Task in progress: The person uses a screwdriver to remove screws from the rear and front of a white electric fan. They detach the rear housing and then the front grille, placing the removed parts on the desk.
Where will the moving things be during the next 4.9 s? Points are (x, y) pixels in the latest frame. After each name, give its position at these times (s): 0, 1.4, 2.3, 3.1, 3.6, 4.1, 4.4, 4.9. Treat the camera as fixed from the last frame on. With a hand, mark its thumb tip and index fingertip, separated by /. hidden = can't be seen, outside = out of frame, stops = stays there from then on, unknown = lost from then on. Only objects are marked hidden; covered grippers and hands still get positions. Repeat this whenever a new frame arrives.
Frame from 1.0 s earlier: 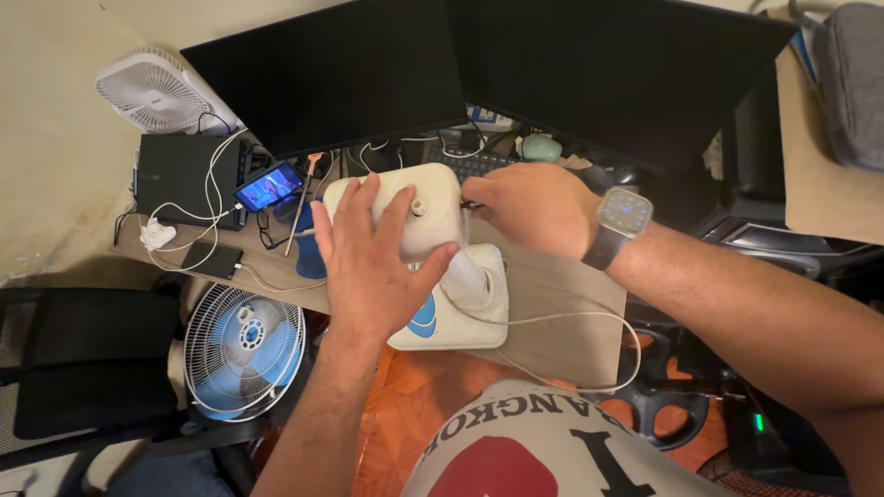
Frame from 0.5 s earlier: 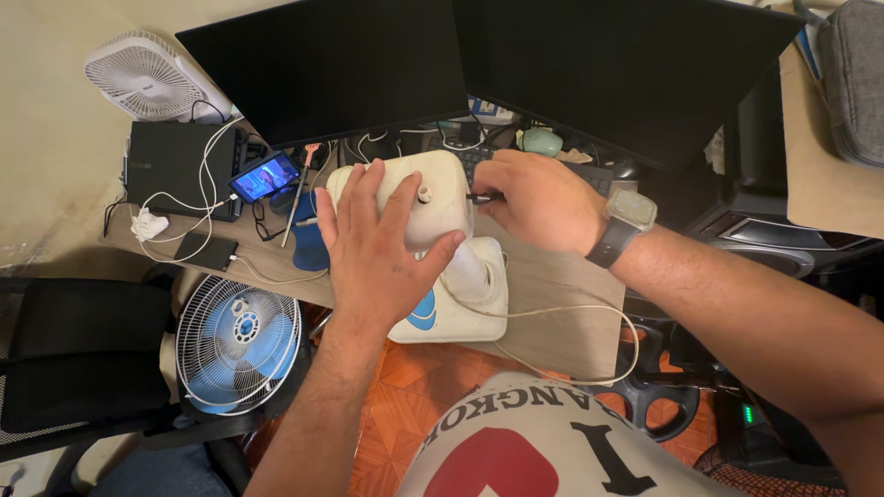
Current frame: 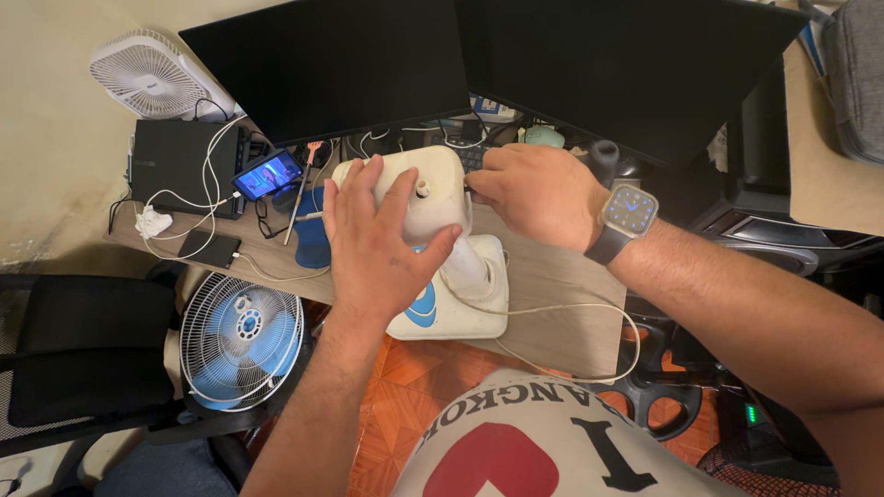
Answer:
white electric fan body with motor housing: (425, 210) (428, 208) (466, 166) stops
small black screwdriver: (472, 189) (492, 179) hidden hidden hidden hidden hidden hidden
left hand: (452, 235)/(412, 173) (445, 238)/(409, 175) (426, 227)/(412, 199) (436, 269)/(433, 254) (466, 271)/(474, 275) (408, 255)/(412, 256) (386, 206)/(390, 201) (377, 196)/(379, 196)
right hand: (484, 202)/(478, 191) (484, 190)/(484, 179) (579, 254)/(566, 265) (615, 234)/(615, 243) (529, 269)/(534, 268) (455, 277)/(463, 267) (499, 279)/(509, 273) (568, 215)/(584, 201)

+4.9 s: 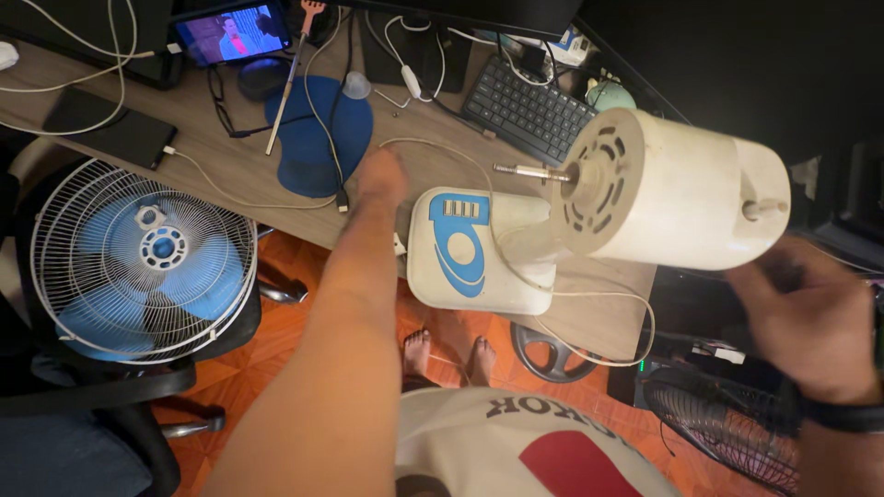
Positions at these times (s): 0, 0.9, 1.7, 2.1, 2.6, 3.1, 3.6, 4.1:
white electric fan body with motor housing: (663, 196) (713, 207) (716, 214) (701, 201) (666, 180) (666, 189) (695, 196) (681, 212)
round white vented motor cover: (598, 182) (655, 207) (663, 238) (606, 203) (392, 177) (382, 175) (376, 186) (352, 211)
left hand: (396, 155)/(396, 153) (656, 282)/(705, 109) (642, 294)/(670, 138) (599, 271)/(625, 104) (370, 156)/(366, 132) (363, 164)/(354, 153) (380, 154)/(343, 135) (576, 184)/(602, 175)
right hand: (732, 266)/(751, 248) (767, 292)/(807, 142) (763, 300)/(798, 142) (759, 297)/(817, 138) (712, 262)/(758, 123) (700, 270)/(747, 131) (731, 275)/(759, 125) (723, 284)/(764, 135)

